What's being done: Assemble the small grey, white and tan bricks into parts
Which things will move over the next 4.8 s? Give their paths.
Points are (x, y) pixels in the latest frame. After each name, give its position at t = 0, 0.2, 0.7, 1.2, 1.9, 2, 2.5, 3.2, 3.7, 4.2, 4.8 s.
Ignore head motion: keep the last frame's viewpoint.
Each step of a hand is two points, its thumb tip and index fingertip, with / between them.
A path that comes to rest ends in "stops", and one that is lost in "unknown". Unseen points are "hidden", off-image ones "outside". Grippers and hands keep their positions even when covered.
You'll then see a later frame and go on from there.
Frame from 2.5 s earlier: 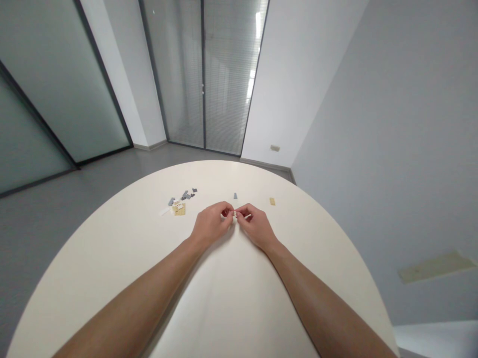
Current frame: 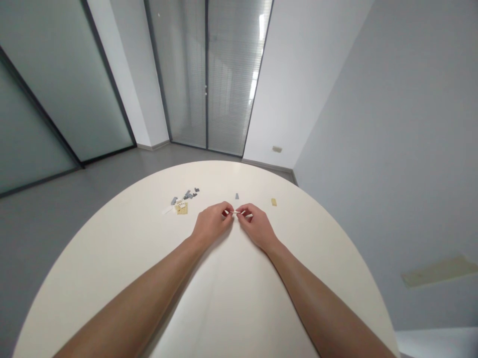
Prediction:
small white brick assembly: (235, 214) (233, 214) (231, 216) (231, 218) (231, 220) (231, 220) (230, 221) (233, 216) (244, 212) (249, 206) (256, 200)
right hand: (239, 214)/(236, 213) (238, 217)/(235, 216) (236, 219)/(234, 217) (235, 219)/(233, 219) (237, 221)/(233, 221) (236, 222)/(232, 221) (235, 222)/(230, 223) (237, 220)/(231, 216) (242, 217)/(243, 209) (244, 216)/(249, 206) (244, 216)/(250, 205)

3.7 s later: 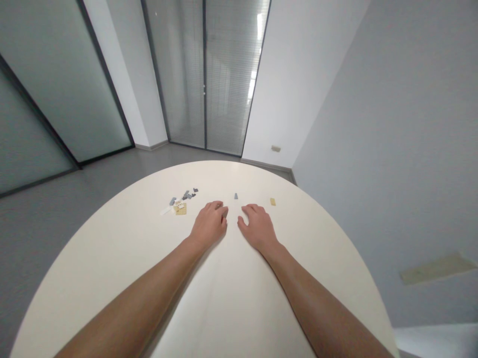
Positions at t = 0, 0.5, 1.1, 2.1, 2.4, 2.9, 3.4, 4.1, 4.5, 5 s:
small white brick assembly: (243, 212) (248, 206) (255, 200) stops
small white brick pieces: (181, 206) (181, 206) (181, 206) (181, 206) (181, 206) (181, 206) hidden hidden hidden (214, 204)
left hand: (222, 217)/(228, 212) (221, 217)/(228, 211) (221, 217)/(228, 212) (222, 218)/(228, 212) (221, 217)/(228, 213) (220, 214)/(219, 211) (212, 210)/(206, 205) (209, 208)/(203, 204) (212, 208)/(212, 202) (211, 207)/(216, 202)
right hand: (241, 217)/(242, 209) (243, 216)/(248, 206) stops

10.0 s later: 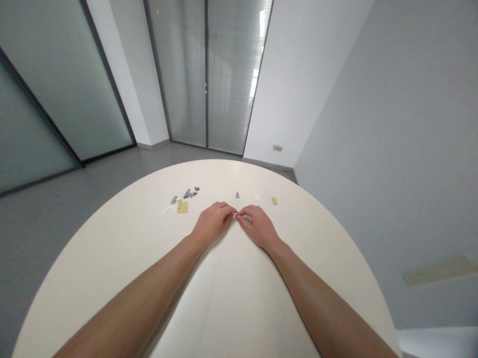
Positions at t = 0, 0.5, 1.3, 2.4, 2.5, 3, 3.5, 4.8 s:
right hand: (238, 216)/(237, 218) (238, 216)/(236, 217) (241, 213)/(239, 214) (239, 216)/(238, 210) (238, 216)/(238, 210) (239, 216)/(238, 209) stops

